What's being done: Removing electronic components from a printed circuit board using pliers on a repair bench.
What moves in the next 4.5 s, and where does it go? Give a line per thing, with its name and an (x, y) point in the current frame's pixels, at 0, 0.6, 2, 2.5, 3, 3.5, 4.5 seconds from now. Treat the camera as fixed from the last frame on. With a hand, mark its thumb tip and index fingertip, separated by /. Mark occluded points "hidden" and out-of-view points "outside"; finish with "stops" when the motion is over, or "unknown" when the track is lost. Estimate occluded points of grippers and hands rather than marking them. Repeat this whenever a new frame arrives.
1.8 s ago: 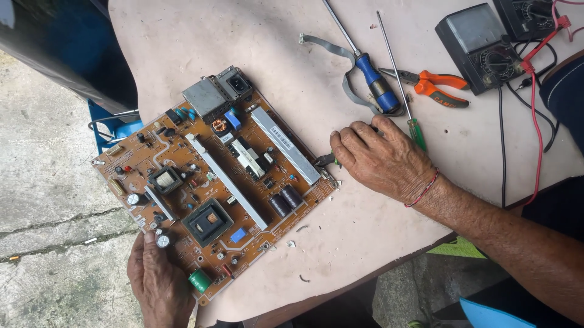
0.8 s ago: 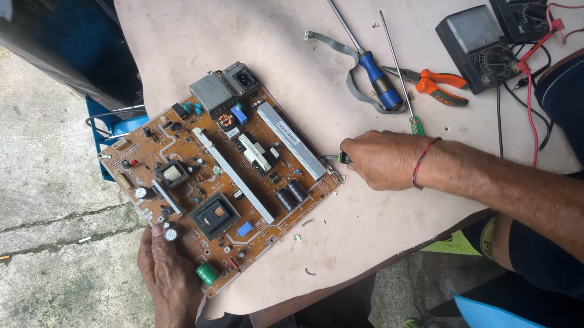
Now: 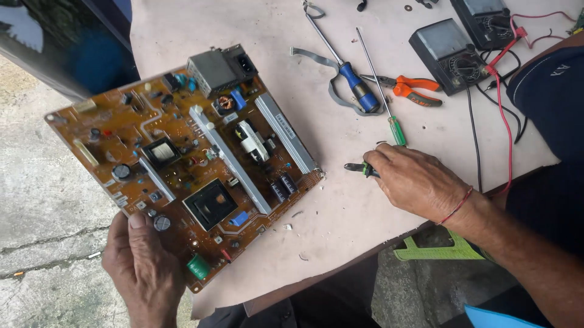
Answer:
brown printed circuit board: (193, 157) (247, 107) (249, 115) (244, 116) stops
green and black cutting pliers: (368, 169) (388, 172) (317, 168) (302, 164) (300, 165) (318, 175) (298, 161)
left hand: (135, 214)/(149, 203) (167, 86)/(183, 94) (210, 111)/(178, 92) stops
right hand: (377, 173)/(368, 163) (398, 184)/(383, 154) (322, 148)/(313, 145) (305, 153)/(300, 142) (300, 158)/(299, 146) (334, 156)/(336, 169) (297, 154)/(294, 142)

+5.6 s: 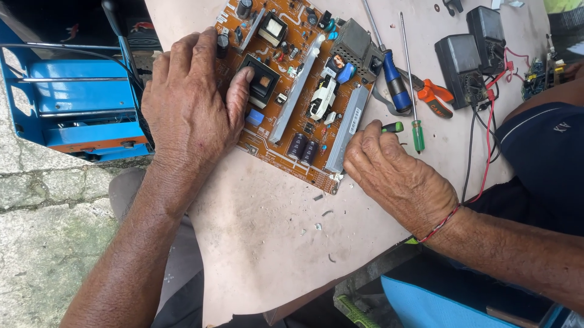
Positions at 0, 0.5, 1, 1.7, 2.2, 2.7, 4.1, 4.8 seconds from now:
brown printed circuit board: (295, 88) (297, 89) (297, 90) (314, 87) (313, 87) (304, 89) (293, 77) (299, 75)
green and black cutting pliers: (360, 155) (361, 169) (392, 179) (375, 191) (365, 191) (368, 186) (367, 176) (366, 174)
left hand: (251, 70)/(210, 29) (247, 66)/(213, 27) (242, 64)/(216, 31) (352, 198)/(350, 181) (340, 202)/(343, 189) (323, 179)/(324, 151) (332, 168)/(332, 144) (334, 167)/(332, 148)
right hand: (365, 157)/(361, 136) (374, 177)/(376, 172) (401, 184)/(392, 171) (390, 196)/(379, 177) (388, 199)/(371, 177) (390, 189)/(380, 164) (382, 176)/(383, 157) (367, 191)/(371, 184)

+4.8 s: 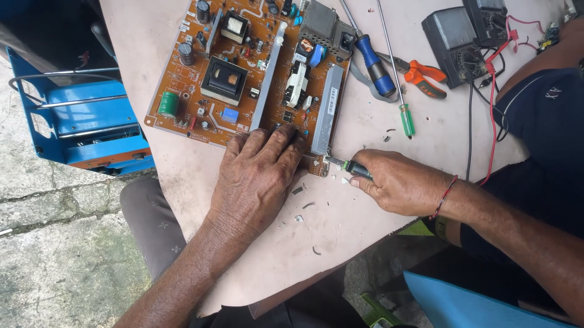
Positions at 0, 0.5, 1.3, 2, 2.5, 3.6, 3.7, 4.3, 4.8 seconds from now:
green and black cutting pliers: (349, 166) (369, 149) (354, 153) (350, 160) (344, 164) (355, 158) (355, 159) (352, 168) (350, 147)
right hand: (351, 184)/(356, 176) (372, 165)/(372, 168) (387, 157)/(362, 131) (372, 161)/(365, 135) (359, 169)/(356, 146) (357, 172)/(362, 173) (357, 171)/(369, 178) (352, 178)/(359, 190) (369, 143)/(355, 132)

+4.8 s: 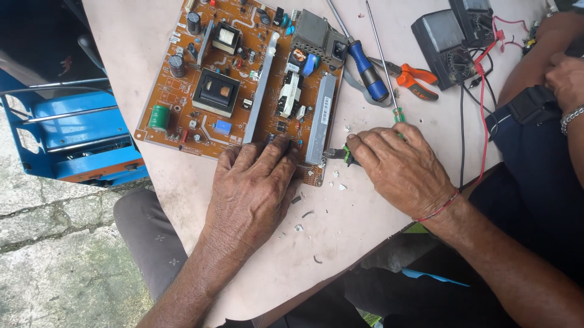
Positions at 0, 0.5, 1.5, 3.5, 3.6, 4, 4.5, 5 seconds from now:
green and black cutting pliers: (348, 154) (344, 152) (341, 151) (350, 134) stops
left hand: (299, 172)/(294, 153) (282, 165)/(289, 154) (281, 162)/(282, 140) unknown
right hand: (366, 149)/(352, 139) (352, 140)/(344, 137) (353, 133)/(339, 135) (354, 136)/(348, 121) (358, 139)/(350, 120) stops

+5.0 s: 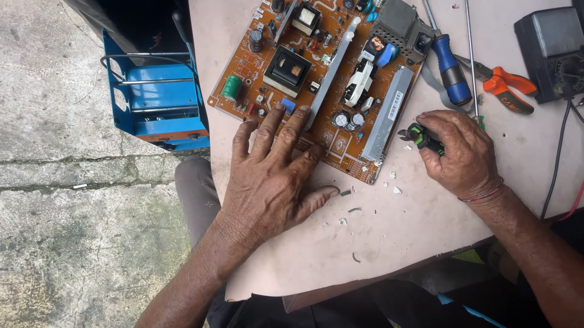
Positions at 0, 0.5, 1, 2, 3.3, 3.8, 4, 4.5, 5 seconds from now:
brown printed circuit board: (322, 71) (319, 74) (312, 75) (308, 75) (309, 76) (310, 77) (310, 76) (315, 76) (316, 76)
green and black cutting pliers: (418, 136) (415, 144) (408, 157) (400, 156) (398, 163) (398, 169) (393, 172) (404, 154) (410, 159)
left hand: (336, 186)/(317, 148) (327, 176)/(301, 119) (336, 169)/(318, 105) (324, 163)/(304, 103) (325, 164)/(305, 106) stops
right hand: (426, 140)/(422, 118) (433, 143)/(420, 125) (417, 139)/(409, 136) (405, 141)/(397, 137) (408, 147)/(405, 140) (412, 160)/(408, 149) (421, 168)/(412, 163) (405, 171)/(412, 154) (421, 144)/(411, 135)

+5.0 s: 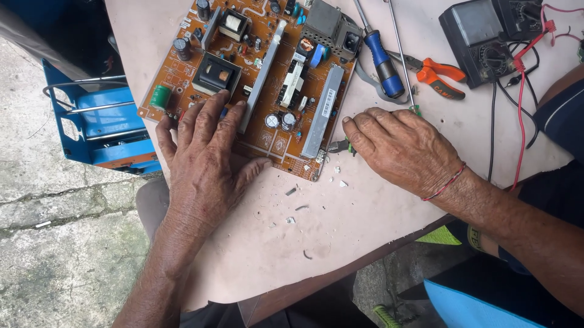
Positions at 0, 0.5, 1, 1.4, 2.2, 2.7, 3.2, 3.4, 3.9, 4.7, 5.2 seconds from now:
brown printed circuit board: (255, 74) (251, 74) (252, 74) (254, 74) (255, 74) (271, 76) (284, 78) (304, 87) (296, 115) (180, 149) (151, 149)
green and black cutting pliers: (351, 145) (346, 145) (345, 149) (348, 155) (362, 143) (390, 179) (392, 175) (424, 169) (407, 173) (359, 148) (342, 134)
left hand: (269, 160)/(241, 104) (271, 158)/(242, 103) (273, 156)/(245, 101) (274, 155)/(246, 101) (271, 156)/(244, 102) (184, 72)/(144, 47) (223, 28)/(190, 46) (234, 29)/(234, 65) (224, 61)/(233, 91) (93, 222)/(117, 188) (88, 249)/(112, 221)
right hand: (359, 129)/(349, 122) (348, 128)/(343, 121) (356, 138)/(353, 131) (370, 160)/(364, 160) (372, 130)/(359, 126) (386, 186)/(383, 164) (391, 177)/(392, 158) (414, 168)/(416, 153) (400, 170)/(406, 154) (370, 162)/(363, 128) (360, 141)/(352, 105)

